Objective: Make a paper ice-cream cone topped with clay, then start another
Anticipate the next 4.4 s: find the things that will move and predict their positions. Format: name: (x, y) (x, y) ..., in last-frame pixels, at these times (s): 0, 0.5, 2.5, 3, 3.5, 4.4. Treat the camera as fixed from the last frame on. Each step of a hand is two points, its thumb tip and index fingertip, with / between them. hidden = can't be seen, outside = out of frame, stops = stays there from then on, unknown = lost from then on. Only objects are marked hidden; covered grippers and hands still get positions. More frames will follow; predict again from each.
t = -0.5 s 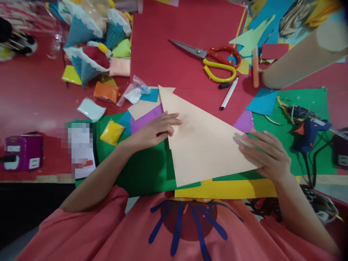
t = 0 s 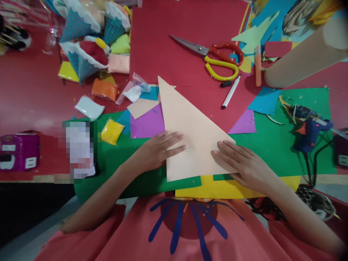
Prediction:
large peach paper sheet: (193, 141) (191, 130) (183, 159) (173, 152) (173, 149) (174, 149)
left hand: (167, 151)/(187, 147) (173, 140)/(174, 141) (171, 130)/(175, 126) (203, 128)/(198, 128) (209, 119)/(204, 124) (207, 119)/(205, 123)
right hand: (229, 166)/(214, 153) (232, 145)/(229, 149) (229, 138)/(227, 132) (203, 130)/(203, 125) (211, 124)/(209, 119) (212, 118)/(210, 120)

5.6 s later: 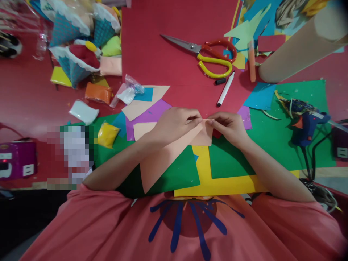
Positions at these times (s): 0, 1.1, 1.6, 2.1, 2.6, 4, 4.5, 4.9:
large peach paper sheet: (170, 150) (170, 151) (171, 149) (174, 147) (177, 147) (188, 144) stops
left hand: (202, 118)/(199, 125) (201, 120)/(199, 122) (200, 121)/(200, 124) (200, 121)/(199, 125) (196, 119)/(195, 122) (193, 153)/(193, 128) stops
right hand: (204, 121)/(204, 123) (205, 120)/(206, 124) (207, 122)/(207, 124) (208, 123)/(208, 125) (210, 121)/(209, 125) (199, 143)/(195, 122) stops

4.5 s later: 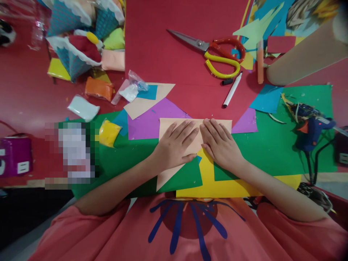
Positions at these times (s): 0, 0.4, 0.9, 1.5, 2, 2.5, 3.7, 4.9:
large peach paper sheet: (191, 145) (191, 145) (191, 141) (187, 139) (187, 140) (195, 141) (191, 142) (185, 140)
left hand: (197, 154)/(198, 129) (196, 153)/(198, 127) (194, 148)/(193, 124) (179, 143)/(174, 119) (178, 141)/(180, 120) (194, 140)/(202, 121) (179, 140)/(193, 124) (169, 132)/(176, 118)
right hand: (202, 144)/(199, 123) (202, 144)/(201, 124) (202, 144)/(199, 123) (202, 144)/(200, 123) (201, 144)/(198, 123) (202, 144)/(199, 123) (217, 141)/(218, 121) (215, 134)/(215, 119)

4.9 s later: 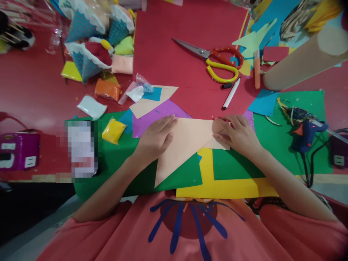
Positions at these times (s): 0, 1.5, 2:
large peach paper sheet: (186, 140) (172, 93) (159, 78)
left hand: (171, 131)/(178, 119) (174, 113)/(182, 112) (169, 110)/(171, 96)
right hand: (215, 134)/(215, 121) (203, 102)/(194, 94) (230, 60)/(225, 46)

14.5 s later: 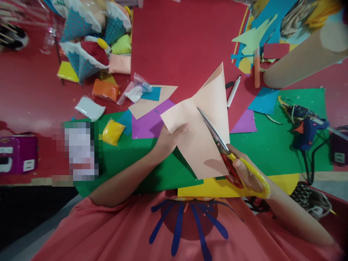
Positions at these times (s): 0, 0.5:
right hand: (233, 160)/(223, 161) (253, 159)/(225, 164)

